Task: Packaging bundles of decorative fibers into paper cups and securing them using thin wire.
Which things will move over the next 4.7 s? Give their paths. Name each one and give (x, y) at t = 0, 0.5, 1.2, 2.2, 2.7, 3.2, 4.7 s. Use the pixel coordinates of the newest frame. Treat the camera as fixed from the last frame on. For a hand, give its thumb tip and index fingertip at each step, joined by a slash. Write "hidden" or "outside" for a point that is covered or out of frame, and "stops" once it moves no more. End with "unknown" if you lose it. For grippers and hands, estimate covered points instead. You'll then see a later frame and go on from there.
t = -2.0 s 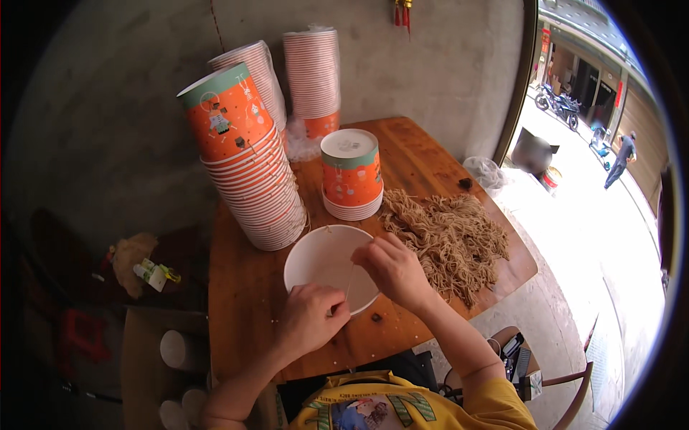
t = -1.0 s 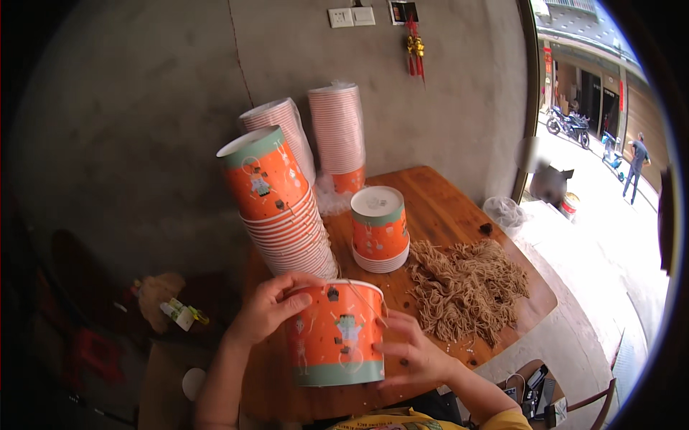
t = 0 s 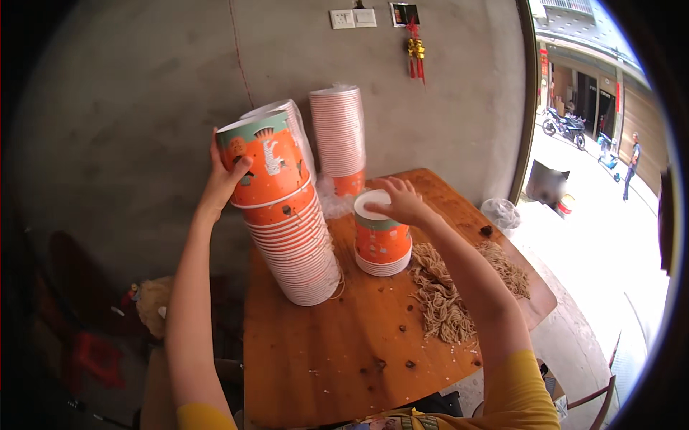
orange paper cup with green band: (381, 228) (384, 221) (418, 240) (382, 305) stops
piece of brown twine: hidden hidden hidden (460, 293) (430, 327) (397, 363) (402, 368)
left hand: (249, 156)/(214, 131) (304, 260)/(294, 238) (380, 258)/(383, 245) (400, 350)/(413, 330) (429, 358)/(430, 331) (406, 369)/(406, 369) (394, 370)/(394, 366)
right hand: (365, 210)/(375, 179) (371, 217)/(373, 201) (460, 252)/(454, 242) (459, 296)/(461, 293) (438, 334)/(439, 330) (408, 364)/(405, 358) (406, 366)/(403, 369)

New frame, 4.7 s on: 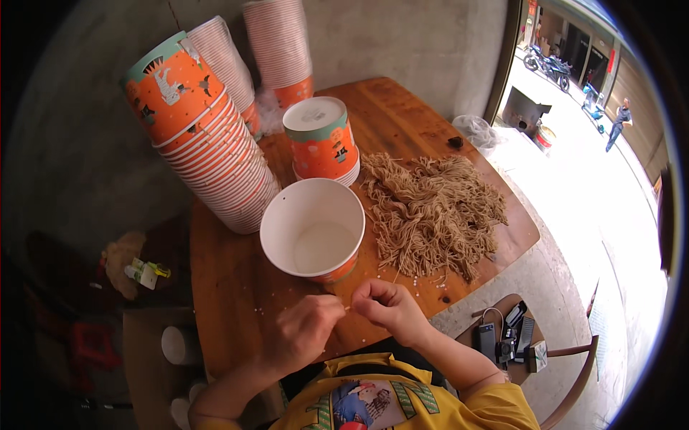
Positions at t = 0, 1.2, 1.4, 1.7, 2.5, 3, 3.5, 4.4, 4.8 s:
piece of brown twine: (348, 309) (357, 274) (352, 260) (336, 252) (353, 260) (358, 252) (352, 235) (347, 232) (350, 244)
left hand: (338, 311)/(336, 308) (330, 273)/(332, 253) (322, 265)/(330, 245) (319, 262)/(329, 238) (343, 260)/(349, 258) (335, 242)/(339, 233) (346, 248)/(350, 229) (349, 240)/(352, 229) (348, 255)/(349, 245)
right hand: (353, 306)/(351, 309) (358, 274)/(364, 275) (350, 263)/(360, 259) (337, 254)/(350, 249) (351, 265)/(361, 257) (362, 255)/(365, 244) (351, 238)/(349, 239) (355, 230)/(341, 230) (356, 240)/(347, 242)

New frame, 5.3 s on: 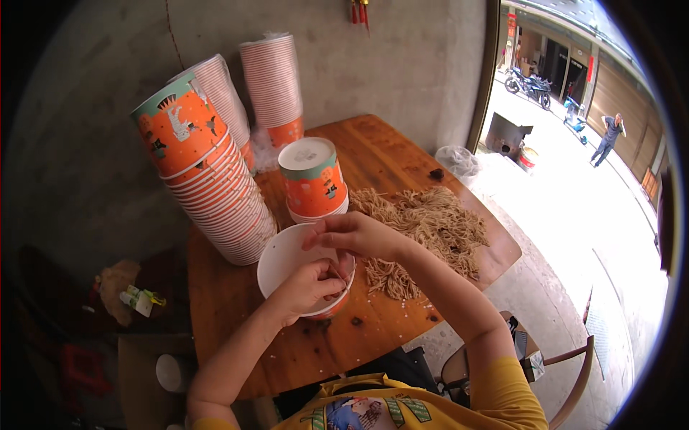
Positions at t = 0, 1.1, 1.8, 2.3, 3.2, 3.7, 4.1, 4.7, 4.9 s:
piece of brown twine: (336, 269) (350, 266) (354, 272) (351, 272) (358, 274) (357, 272) (353, 276) stops
left hand: (344, 285)/(347, 282) (347, 272)/(350, 272) (346, 283)/(347, 269) (342, 282)/(341, 276) (346, 282)/(343, 260) (347, 281)/(342, 258) (346, 281)/(343, 258) (341, 282)/(342, 277) (342, 279)/(342, 275)
right hand: (321, 238)/(311, 245) (348, 285)/(354, 282) (354, 284)/(358, 279) (354, 285)/(359, 283) (359, 277)/(360, 281) (361, 286)/(363, 278) stops

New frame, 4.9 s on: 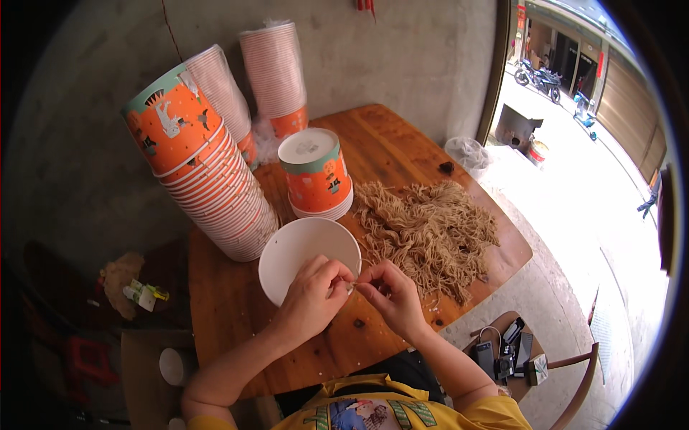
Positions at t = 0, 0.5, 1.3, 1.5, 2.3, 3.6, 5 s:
orange paper cup with green band: (310, 263) (310, 263) (310, 263) (310, 263) (317, 259) (312, 270) (294, 268)
piece of brown twine: (355, 283) (359, 281) (359, 280) (356, 283) (365, 283) (323, 279) (297, 247)
left hand: (344, 283)/(344, 278) (352, 287)/(352, 278) (353, 286)/(349, 276) (350, 288)/(346, 275) (342, 286)/(346, 277) (324, 293)/(317, 291) (240, 277)/(246, 277)
right hand: (360, 286)/(366, 282) (365, 286)/(369, 281) (366, 278)/(359, 275) (359, 283)/(359, 285) (369, 294)/(377, 282) (323, 261)/(323, 253) (431, 187)/(421, 173)

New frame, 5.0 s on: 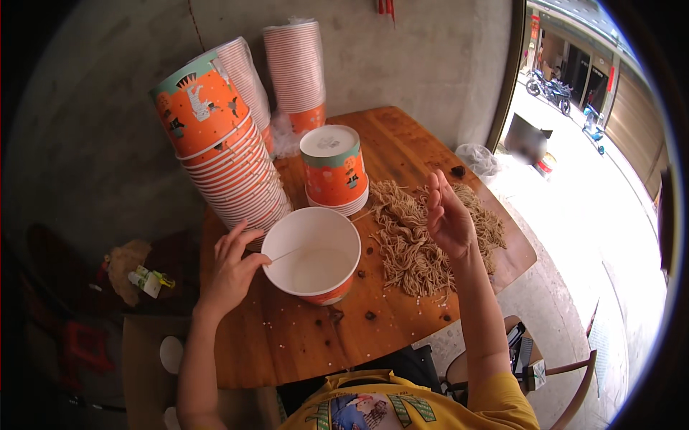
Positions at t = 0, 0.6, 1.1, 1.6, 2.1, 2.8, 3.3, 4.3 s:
orange paper cup with green band: (312, 256) (301, 262) (304, 262) (304, 262) (305, 260) (293, 262) (295, 262) (299, 261)
piece of brown twine: (318, 235) (313, 244) (361, 253) (363, 243) (335, 251) (294, 245) (294, 246) (303, 249)
left hand: (257, 263)/(264, 263) (359, 263)/(356, 252) (356, 256)/(352, 255) (351, 246)/(355, 243) (340, 291)/(334, 276) (311, 293)/(314, 268) (316, 296)/(319, 272) (320, 268)/(317, 271)
right hand: (447, 186)/(438, 173) (393, 226)/(376, 221) (390, 242)/(384, 226) (368, 238)/(365, 240) (365, 272)/(371, 274) (329, 283)/(336, 279) (332, 285)/(337, 282) (350, 283)/(349, 272)

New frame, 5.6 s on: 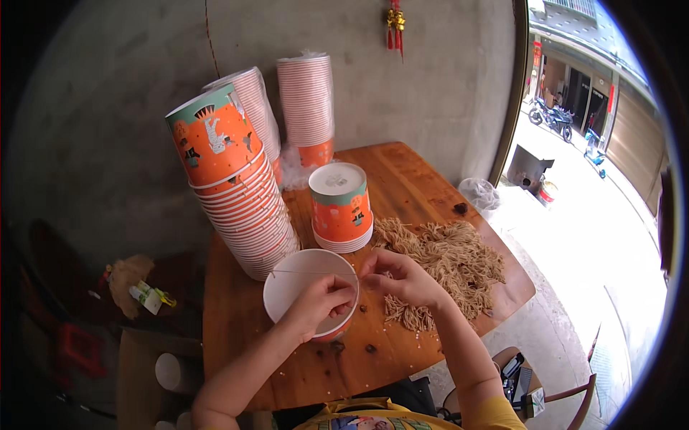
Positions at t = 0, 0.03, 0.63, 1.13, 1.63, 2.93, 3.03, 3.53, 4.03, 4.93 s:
piece of brown twine: (318, 274) (317, 274) (321, 276) (323, 282) (325, 280) (322, 285) stops
left hand: (353, 291)/(354, 291) (354, 292)/(355, 292) (359, 293)/(362, 301) (358, 288)/(365, 293) (359, 300)/(358, 284) (356, 304)/(352, 298) stops
right hand: (366, 278)/(362, 276) (364, 278)/(360, 276) (370, 281)/(370, 278) (364, 305)/(368, 299) (367, 302)/(369, 293) (369, 307)/(373, 302) (368, 309)/(373, 303) (368, 302)/(368, 300) stops

